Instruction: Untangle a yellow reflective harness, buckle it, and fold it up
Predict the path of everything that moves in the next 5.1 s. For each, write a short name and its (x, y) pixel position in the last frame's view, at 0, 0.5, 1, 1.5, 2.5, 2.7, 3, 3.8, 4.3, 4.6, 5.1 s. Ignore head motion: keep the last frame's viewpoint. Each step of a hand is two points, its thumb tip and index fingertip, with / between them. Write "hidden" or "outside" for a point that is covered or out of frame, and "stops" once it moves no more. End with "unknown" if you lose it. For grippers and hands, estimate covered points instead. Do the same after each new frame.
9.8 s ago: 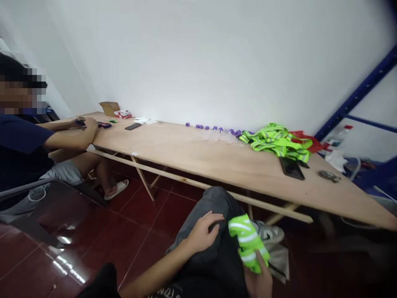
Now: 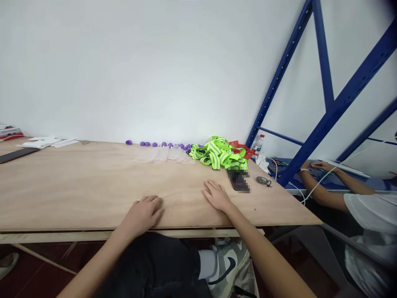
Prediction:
yellow reflective harness: (217, 155) (217, 155) (217, 155) (217, 155) (217, 155) (217, 155) (217, 155) (213, 159) (184, 189) (181, 190) (179, 188)
left hand: (163, 207)/(164, 204) (183, 181)/(181, 174) unknown
right hand: (204, 190)/(205, 183) (199, 178)/(204, 172) (198, 172)/(203, 168) (199, 174)/(203, 169) (203, 175)/(203, 174) (203, 175)/(203, 174) (210, 172)/(216, 164) (204, 173)/(202, 173) (163, 211)/(159, 213) (181, 172)/(178, 171) (178, 172)/(182, 169)

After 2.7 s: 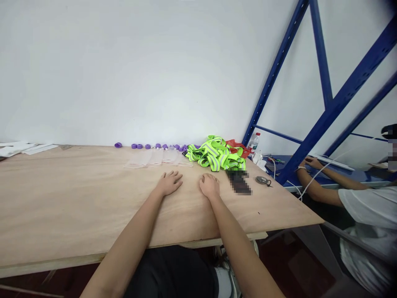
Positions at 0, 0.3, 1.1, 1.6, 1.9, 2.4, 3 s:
yellow reflective harness: (212, 155) (212, 155) (211, 160) (183, 195) (179, 197) (176, 193) (174, 190)
left hand: (182, 181)/(182, 175) (180, 181)/(181, 178) (179, 176)/(181, 177) (183, 178)/(184, 176) (181, 178)/(181, 179) (172, 166)/(174, 167) (156, 158)/(157, 160)
right hand: (202, 178)/(201, 177) (209, 175)/(215, 166) (203, 176)/(201, 176) (161, 226)/(156, 229) (179, 179)/(175, 177) (176, 177)/(180, 173) (179, 176)/(177, 177)

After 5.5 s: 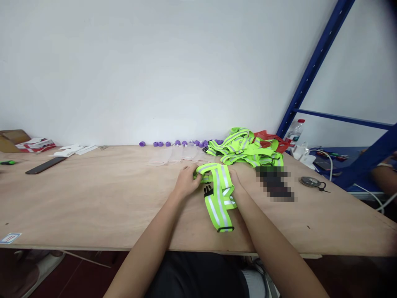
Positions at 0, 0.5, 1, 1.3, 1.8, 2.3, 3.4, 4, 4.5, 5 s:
yellow reflective harness: (217, 190) (210, 188) (195, 178) (194, 177) (210, 177) (214, 179) (212, 180) (208, 178) (204, 182) (185, 184)
left hand: (201, 175)/(202, 174) (194, 160)/(191, 165) (178, 157)/(180, 163) (166, 154)/(180, 159) (168, 152)/(174, 152) (212, 194)/(211, 183) (204, 184)/(203, 184) (186, 168)/(186, 172) (133, 159)/(138, 161) (101, 183)/(92, 176)
right hand: (220, 161)/(217, 171) (220, 161)/(219, 165) (197, 186)/(196, 168) (208, 179)/(202, 170) (234, 160)/(232, 161) (229, 159)/(226, 163) (228, 162)/(226, 165) (226, 199)/(218, 191) (260, 211)/(268, 218) (265, 208)/(257, 193)

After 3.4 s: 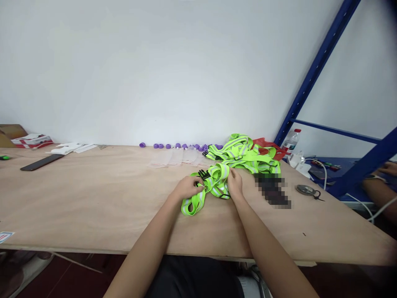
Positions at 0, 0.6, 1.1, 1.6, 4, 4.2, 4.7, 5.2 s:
yellow reflective harness: (211, 184) (208, 182) (204, 186) (184, 187) (193, 182) (193, 186) (197, 192) (205, 194)
left hand: (204, 188)/(203, 188) (187, 171)/(186, 175) (135, 160)/(140, 162) (101, 183)/(93, 176) (183, 160)/(180, 174) (190, 168)/(184, 178) (195, 177)/(192, 182) (193, 189)/(201, 180)
right hand: (228, 167)/(226, 170) (225, 204)/(218, 195) (258, 217)/(266, 224) (263, 214)/(256, 199) (261, 192)/(259, 197) (269, 192)/(267, 195) (272, 196)/(270, 197) (274, 201)/(271, 197)

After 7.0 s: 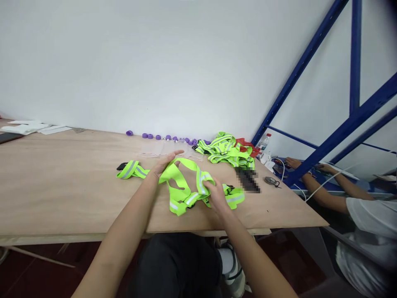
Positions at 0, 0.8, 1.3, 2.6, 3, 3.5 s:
yellow reflective harness: (188, 184) (187, 183) (187, 187) (182, 172) (183, 169) (184, 179)
left hand: (178, 155)/(182, 153) (176, 163)/(182, 161) (183, 163)/(178, 175) (175, 154)/(171, 155) (165, 146)/(165, 147) (178, 159)/(177, 163)
right hand: (202, 181)/(200, 175) (207, 189)/(205, 184) (209, 186)/(208, 183) (208, 188)/(208, 185) (207, 188)/(214, 181) (208, 188)/(216, 181)

